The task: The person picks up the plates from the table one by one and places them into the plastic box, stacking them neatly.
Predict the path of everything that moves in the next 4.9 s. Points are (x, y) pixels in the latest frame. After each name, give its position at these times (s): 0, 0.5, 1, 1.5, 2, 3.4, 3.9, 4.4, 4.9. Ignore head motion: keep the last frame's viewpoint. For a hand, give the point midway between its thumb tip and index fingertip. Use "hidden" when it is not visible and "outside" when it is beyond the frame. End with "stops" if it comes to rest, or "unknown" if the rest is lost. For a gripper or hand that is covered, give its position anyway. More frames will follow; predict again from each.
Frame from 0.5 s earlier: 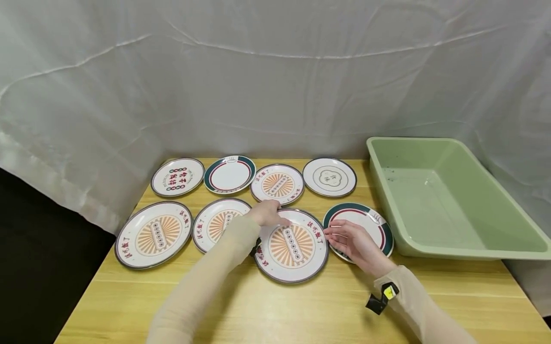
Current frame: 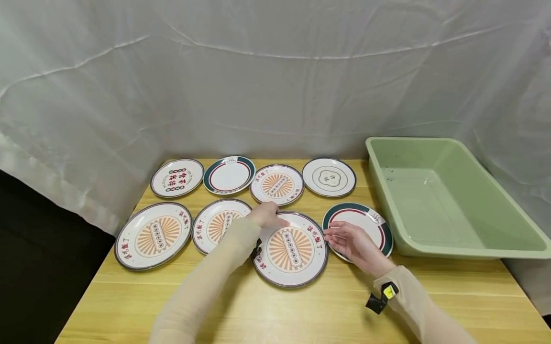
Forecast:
large white plate with orange sunburst: (290, 249) (289, 247) (290, 247) (291, 243) (291, 240) (299, 210) (301, 208) (303, 210) (306, 210)
left hand: (285, 218) (283, 215) (284, 219) (281, 215) (277, 214) (273, 198) (275, 197) (277, 198) (280, 200)
right hand: (334, 227) (337, 226) (343, 225) (342, 225) (343, 223) (345, 211) (342, 207) (338, 198) (334, 199)

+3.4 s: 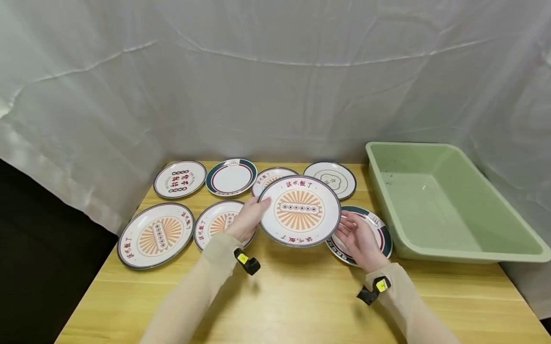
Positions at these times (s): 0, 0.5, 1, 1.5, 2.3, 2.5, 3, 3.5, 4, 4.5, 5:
large white plate with orange sunburst: (300, 211) (302, 209) (304, 212) (306, 211) (312, 213) (312, 213) (316, 213) (318, 213) (325, 212) (332, 208) (346, 203)
left hand: (274, 199) (276, 199) (278, 200) (281, 201) (286, 204) (287, 203) (291, 203) (293, 202) (292, 195) (296, 190) (302, 187)
right hand: (345, 212) (342, 209) (339, 201) (334, 201) (335, 209) (335, 208) (339, 210) (343, 211) (350, 210) (357, 208) (372, 204)

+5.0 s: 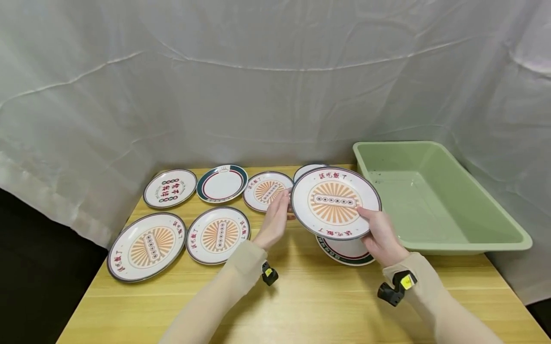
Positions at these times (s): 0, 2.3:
left hand: (293, 190) (399, 231)

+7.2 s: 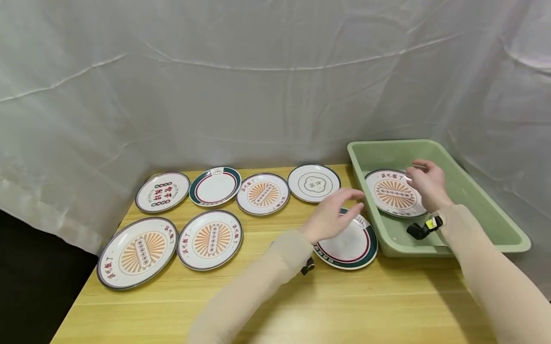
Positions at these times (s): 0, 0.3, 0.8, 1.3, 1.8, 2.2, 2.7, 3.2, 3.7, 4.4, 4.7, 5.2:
medium white plate with orange sunburst: (210, 240) (210, 240) (210, 240) (210, 240) (210, 240) (210, 240) (210, 240) (209, 240) (209, 240) (213, 241) (218, 241) (226, 243)
left hand: (365, 201) (330, 190) (294, 192) (263, 199) (229, 203) (215, 206) (206, 217) (207, 222) (206, 225) (212, 227) (215, 229) (217, 233)
right hand: (407, 165) (395, 166) (358, 181) (315, 210) (286, 222) (271, 232) (258, 240) (256, 240) (257, 239) (257, 239) (260, 239) (264, 239)

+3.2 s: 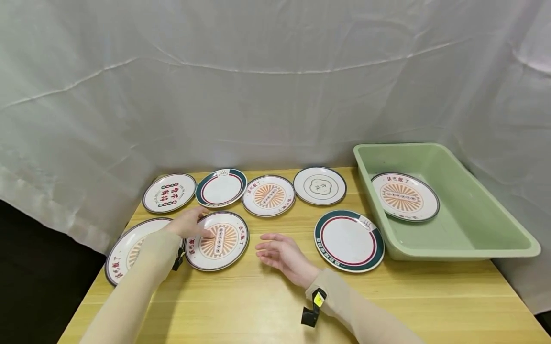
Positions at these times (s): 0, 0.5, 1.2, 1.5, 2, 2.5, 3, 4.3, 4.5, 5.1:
medium white plate with orange sunburst: (216, 241) (216, 241) (219, 242) (224, 242) (232, 245) (237, 245) (238, 245) (244, 242) (246, 236) (265, 219)
left hand: (213, 223) (212, 226) (218, 228) (221, 230) (224, 234) (228, 241) (228, 235) (231, 227) (231, 220) (246, 205)
right hand: (263, 242) (263, 240) (263, 240) (266, 241) (270, 241) (270, 241) (270, 240) (289, 228) (298, 221) (319, 210)

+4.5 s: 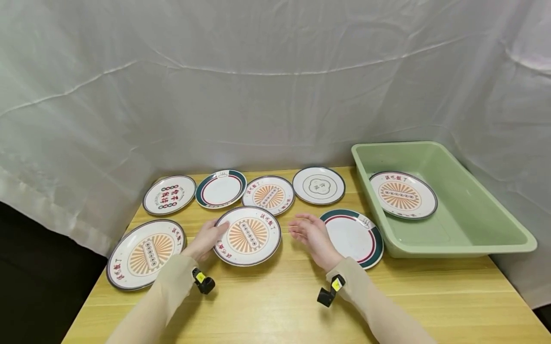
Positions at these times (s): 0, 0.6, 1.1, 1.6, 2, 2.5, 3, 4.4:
medium white plate with orange sunburst: (246, 236) (264, 219) (282, 214) (294, 218) (296, 218) (298, 222) (299, 223) (308, 222)
left hand: (231, 220) (245, 205) (261, 201) (270, 202) (271, 203) (271, 206) stops
right hand: (297, 220) (318, 209) (323, 203) (324, 202) (320, 205) (316, 214) (318, 217) (328, 215)

